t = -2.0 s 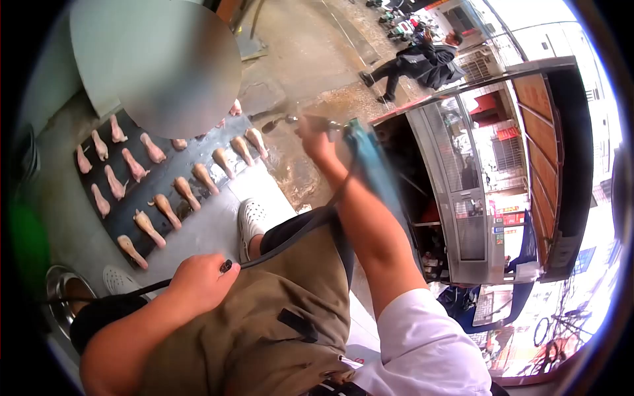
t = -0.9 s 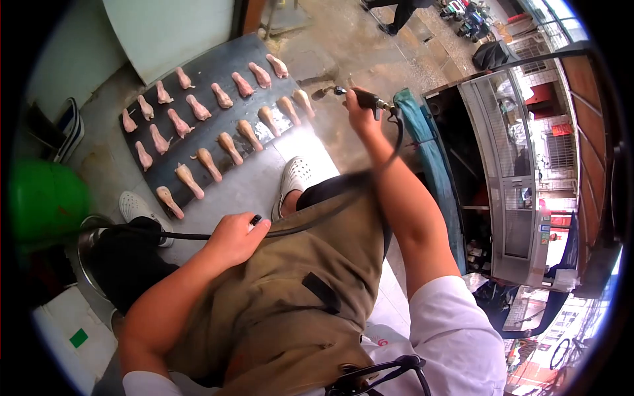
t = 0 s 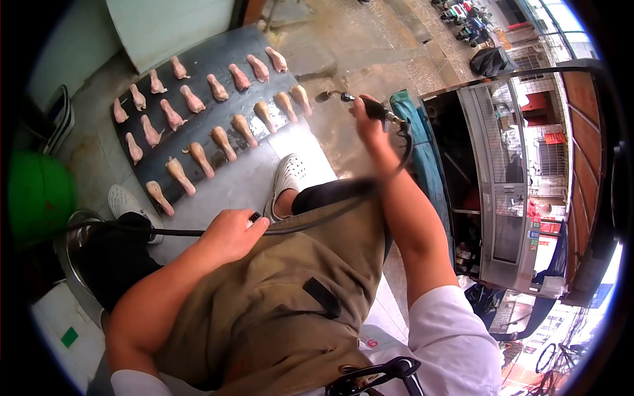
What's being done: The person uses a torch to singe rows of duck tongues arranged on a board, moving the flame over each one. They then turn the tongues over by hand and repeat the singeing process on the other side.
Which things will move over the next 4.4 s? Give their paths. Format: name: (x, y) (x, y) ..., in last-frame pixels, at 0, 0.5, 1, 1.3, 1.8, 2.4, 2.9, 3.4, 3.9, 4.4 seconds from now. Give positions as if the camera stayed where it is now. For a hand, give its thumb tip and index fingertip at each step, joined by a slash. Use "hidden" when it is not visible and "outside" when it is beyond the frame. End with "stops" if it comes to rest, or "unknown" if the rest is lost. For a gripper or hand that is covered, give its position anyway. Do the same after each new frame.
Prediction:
gas torch with black handle: (371, 106) (369, 107) (351, 108) (341, 111) (237, 68) (60, 116) (61, 118) (57, 118) (29, 163) (45, 201)
black gas hose: (282, 231) (282, 230) (280, 231) (278, 232) (162, 236) (100, 216) (104, 226) (105, 230) (151, 249) (136, 250)
small lighter: (254, 217) (256, 217) (257, 216) (256, 217) (158, 189) (57, 148) (55, 153) (54, 156) (130, 197) (87, 189)
left hand: (265, 223)/(252, 225) (265, 222)/(253, 226) (264, 220)/(253, 225) (262, 222)/(250, 228) (221, 226)/(218, 229) (48, 141)/(66, 143) (45, 144)/(64, 147) (46, 146)/(63, 151) (124, 189)/(151, 232) (71, 193)/(105, 203)
right hand: (357, 100)/(355, 100) (352, 102)/(354, 97) (336, 104)/(340, 97) (325, 105)/(329, 98) (212, 79)/(215, 70) (58, 129)/(60, 116) (59, 133)/(62, 117) (55, 130)/(57, 116) (37, 183)/(40, 175) (56, 217)/(58, 207)

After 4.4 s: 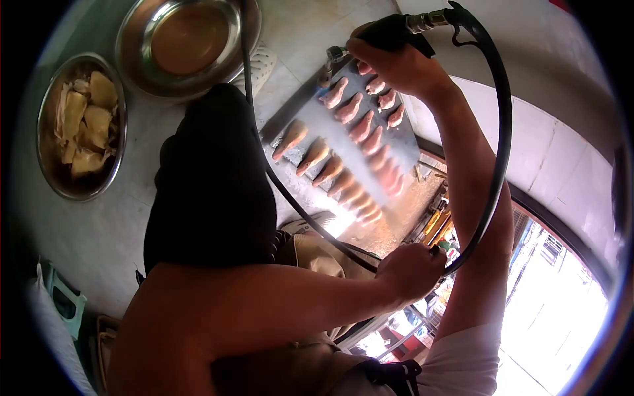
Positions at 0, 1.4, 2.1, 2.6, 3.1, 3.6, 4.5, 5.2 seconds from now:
gas torch with black handle: (382, 34) (385, 41) (388, 47) (396, 51) (397, 58) (399, 59) (419, 118) (356, 231)
black gas hose: (362, 263) (370, 257) (369, 255) (369, 256) (369, 257) (368, 257) (355, 269) (311, 266)
left hand: (445, 253)/(425, 272) (448, 242)/(427, 265) (443, 245)/(427, 265) (441, 245)/(428, 266) (440, 250)/(425, 269) (439, 250)/(425, 271) (413, 288)/(400, 293) (326, 308)/(327, 302)
right hand: (352, 52)/(355, 50) (361, 49)/(362, 56) (362, 53)/(363, 58) (368, 56)/(368, 60) (368, 65)/(366, 67) (372, 70)/(368, 63) (400, 115)/(397, 107) (355, 228)/(360, 214)

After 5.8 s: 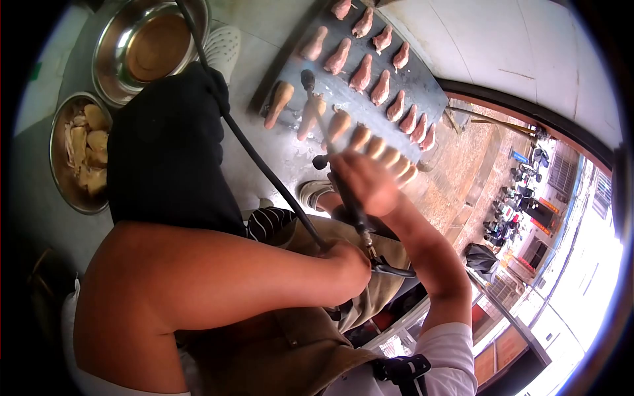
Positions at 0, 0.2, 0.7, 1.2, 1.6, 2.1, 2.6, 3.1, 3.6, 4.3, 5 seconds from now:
gas torch with black handle: (341, 184) (342, 181) (348, 179) (397, 142) (423, 92) (430, 47) (423, 34) (409, 2) outside outside outside
black gas hose: (313, 234) (312, 232) (314, 231) (326, 230) (345, 222) (363, 209) (364, 208) (374, 208) (393, 204) (387, 203) (388, 201)
left hand: (323, 278)/(332, 276) (319, 278)/(330, 274) (324, 279)/(335, 271) (346, 282)/(349, 274) (372, 276)/(371, 265) (397, 261)/(394, 250) (402, 258)/(397, 247) (421, 250)/(419, 240) (450, 239)/(450, 231) (469, 231)/(460, 232) (464, 232)/(456, 231)
right hand: (340, 175)/(335, 157) (340, 173)/(336, 154) (345, 170)/(343, 151) (380, 135)/(385, 115) (403, 86)/(406, 71) (409, 42)/(405, 30) (401, 31)/(398, 21) (382, 7)/outside outside outside outside

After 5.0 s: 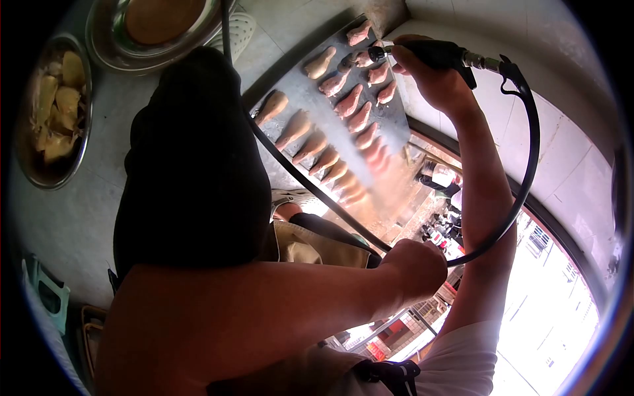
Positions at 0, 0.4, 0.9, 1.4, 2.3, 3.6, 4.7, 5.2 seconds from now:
gas torch with black handle: (422, 52) (423, 52) (423, 61) (368, 186) (345, 225) (381, 212) (440, 156) (443, 143)
black gas hose: (374, 240) (375, 240) (374, 241) (335, 252) (295, 246) (301, 241) (329, 238) (333, 239)
left hand: (430, 271)/(423, 268) (427, 271)/(420, 268) (428, 273)/(422, 270) (358, 300)/(359, 292) (311, 288)/(309, 286) (312, 290)/(317, 281) (352, 278)/(347, 272) (361, 277)/(354, 269)
right hand: (395, 59)/(392, 51) (396, 60)/(393, 49) (395, 66)/(391, 57) (363, 176)/(360, 165) (335, 222)/(351, 204) (376, 200)/(376, 188) (429, 148)/(432, 135) (433, 136)/(432, 125)

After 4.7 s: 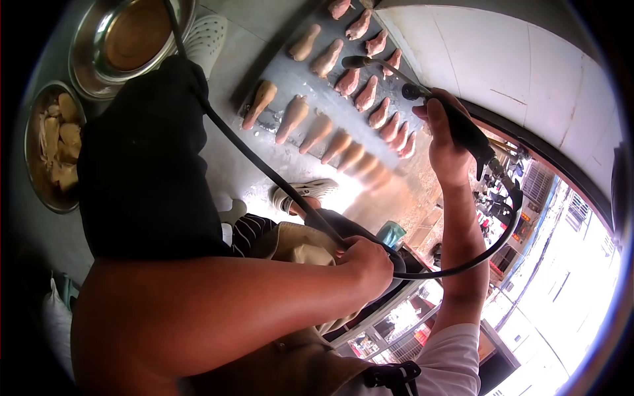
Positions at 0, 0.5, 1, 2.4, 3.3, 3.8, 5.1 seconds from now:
gas torch with black handle: (449, 115) (448, 97) (451, 84) (418, 49) (364, 198) (358, 216) (357, 212)
black gas hose: (331, 232) (336, 232) (343, 229) (358, 232) (307, 243) (297, 242) (294, 236)
left hand: (360, 277)/(355, 270) (370, 276)/(362, 266) (378, 276)/(372, 265) (400, 276)/(396, 266) (328, 295)/(327, 289) (318, 285)/(315, 282) (322, 279)/(318, 267)
right hand: (432, 106)/(434, 90) (432, 89)/(430, 77) (432, 75)/(429, 63) (388, 49)/(388, 43) (363, 186)/(360, 170) (354, 212)/(360, 190) (353, 203)/(362, 187)

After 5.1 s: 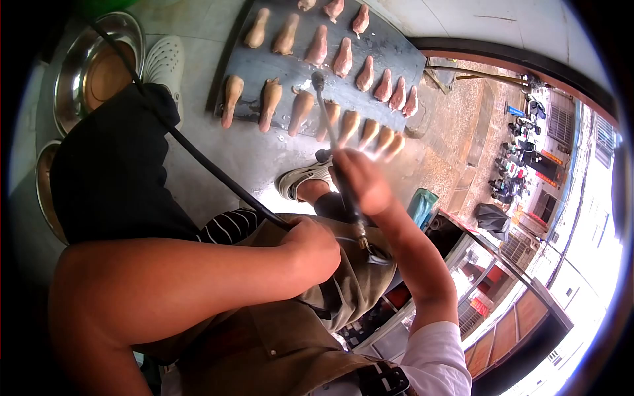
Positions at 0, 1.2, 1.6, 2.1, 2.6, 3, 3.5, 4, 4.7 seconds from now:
gas torch with black handle: (341, 180) (437, 238) (438, 334) (432, 354) (429, 358) (433, 323) (359, 185) (353, 186) (392, 165)
black gas hose: (277, 221) (349, 259) (328, 296) (329, 307) (331, 311) (323, 301) (258, 215) (263, 214) (274, 209)
small lighter: hidden (369, 167) (388, 146) (399, 125) (397, 130) (361, 204) hidden hidden hidden
left hand: (317, 264)/(313, 252) (384, 177)/(351, 178) (393, 154)/(375, 139) (405, 142)/(379, 129) (399, 140)/(387, 123) (368, 228)/(340, 207) (293, 270)/(287, 260) (291, 266)/(293, 260) (301, 257)/(297, 260)
right hand: (336, 170)/(336, 149) (422, 233)/(444, 215) (414, 344)/(454, 328) (405, 361)/(448, 354) (406, 373)/(442, 358) (416, 323)/(445, 307) (349, 173)/(359, 159) (343, 174)/(350, 158) (375, 155)/(386, 138)

